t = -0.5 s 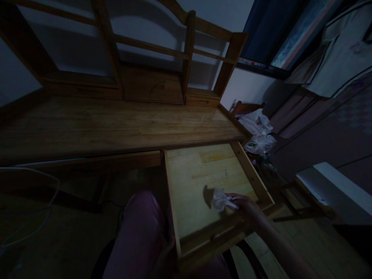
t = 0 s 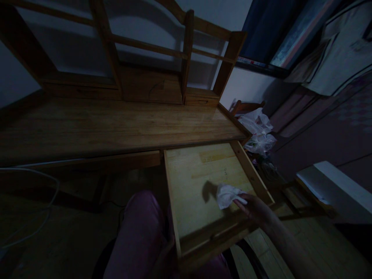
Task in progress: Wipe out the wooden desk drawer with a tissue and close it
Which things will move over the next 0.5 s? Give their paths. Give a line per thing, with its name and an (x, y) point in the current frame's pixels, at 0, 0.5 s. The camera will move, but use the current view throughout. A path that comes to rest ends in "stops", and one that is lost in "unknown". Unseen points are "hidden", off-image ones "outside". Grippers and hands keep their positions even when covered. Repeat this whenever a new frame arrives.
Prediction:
crumpled white tissue: (213, 213) (202, 228)

